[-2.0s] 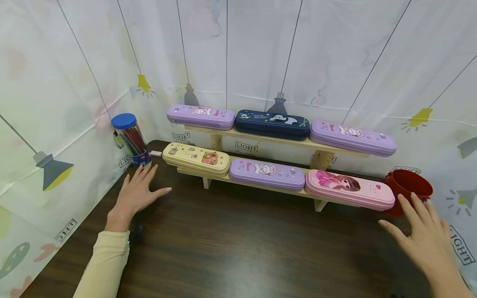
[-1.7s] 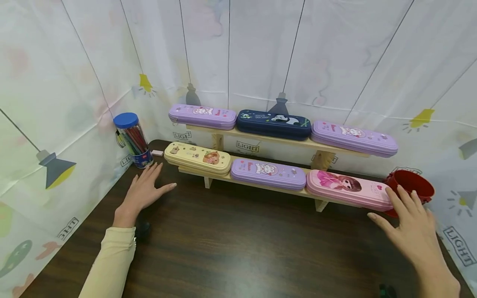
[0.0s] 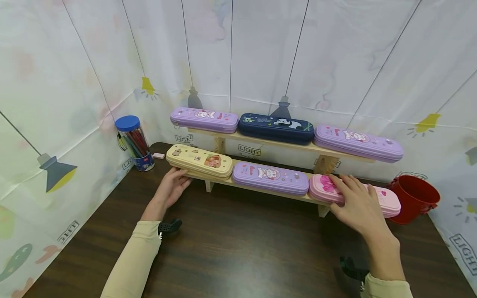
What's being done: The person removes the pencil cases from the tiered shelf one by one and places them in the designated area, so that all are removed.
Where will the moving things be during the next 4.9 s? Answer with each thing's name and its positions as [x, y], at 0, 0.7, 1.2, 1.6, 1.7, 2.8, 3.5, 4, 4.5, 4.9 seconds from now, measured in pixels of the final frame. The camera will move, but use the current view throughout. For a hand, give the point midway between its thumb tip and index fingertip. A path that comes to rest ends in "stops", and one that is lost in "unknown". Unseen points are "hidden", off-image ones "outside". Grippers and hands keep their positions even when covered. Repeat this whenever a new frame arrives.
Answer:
pink princess pencil case: [354, 195] [357, 199] [372, 213] [392, 224] [397, 228] [450, 275] [458, 292] [455, 293] [454, 288] [454, 288]
right hand: [335, 190] [337, 193] [350, 204] [367, 211] [374, 213] [438, 246] [448, 269] [447, 271] [428, 243] [394, 219]

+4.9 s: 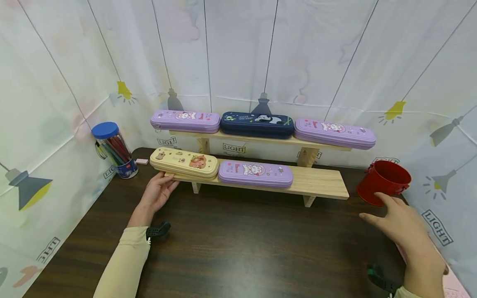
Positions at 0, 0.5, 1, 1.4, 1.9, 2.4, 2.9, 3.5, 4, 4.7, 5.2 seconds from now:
purple cartoon pencil case: [255, 174] [255, 174] [255, 174] [255, 174] [255, 174] [256, 173] [260, 175] [269, 181] [286, 185] [307, 192] [323, 200]
right hand: [372, 201] [340, 184] [315, 173] [291, 172] [263, 171] [250, 174] [255, 174] [264, 177] [279, 178] [299, 181] [314, 187]

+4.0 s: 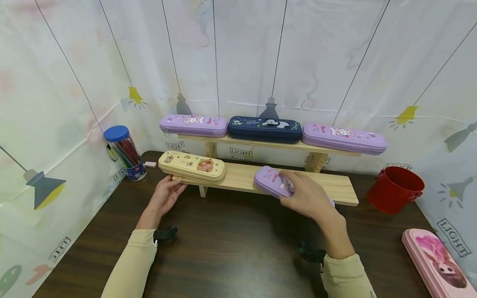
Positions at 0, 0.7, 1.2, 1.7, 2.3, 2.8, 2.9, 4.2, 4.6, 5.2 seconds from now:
purple cartoon pencil case: [294, 190] [315, 197] [332, 206] [354, 217] [383, 232] [395, 247] [391, 251] [404, 271] [403, 268] [402, 264]
right hand: [286, 183] [307, 186] [322, 192] [343, 201] [376, 209] [388, 220] [385, 224] [397, 246] unknown

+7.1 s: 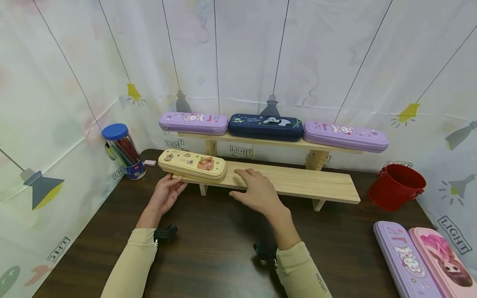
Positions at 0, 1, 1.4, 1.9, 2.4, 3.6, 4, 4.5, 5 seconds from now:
yellow bear pencil case: [192, 165] [193, 165] [202, 168] [222, 169] [223, 168] [255, 176] [272, 180] [292, 187] [307, 197]
right hand: [241, 180] [220, 172] [231, 173] [254, 171] [231, 172] [260, 176] [278, 179] [294, 186] [309, 194]

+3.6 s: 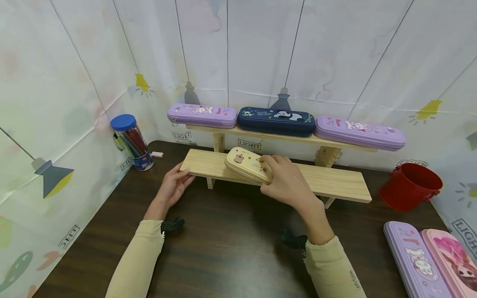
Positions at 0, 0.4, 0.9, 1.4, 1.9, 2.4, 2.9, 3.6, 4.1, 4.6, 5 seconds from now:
yellow bear pencil case: [263, 171] [282, 176] [302, 184] [317, 195] [329, 206] [343, 215] [363, 231] [376, 258] [381, 265] [389, 270] [388, 265]
right hand: [269, 171] [287, 175] [304, 183] [319, 191] [331, 203] [344, 209] [362, 223] [374, 244] [375, 250] [382, 252] [375, 240]

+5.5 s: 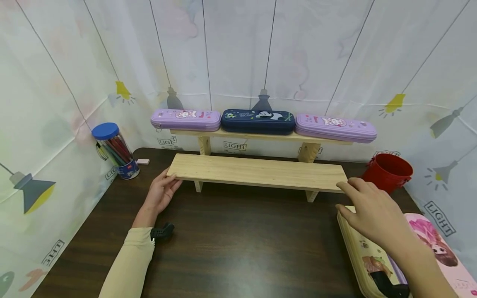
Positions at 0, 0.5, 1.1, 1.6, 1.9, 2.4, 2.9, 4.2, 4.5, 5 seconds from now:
purple cartoon pencil case: [335, 127] [335, 127] [335, 127] [335, 125] [335, 126] [339, 133] [340, 141] [320, 194] [310, 204] [298, 216]
right hand: [342, 196] [340, 160] [338, 133] [330, 128] [328, 128] [330, 131] [328, 139] [308, 179] [299, 188] [288, 202]

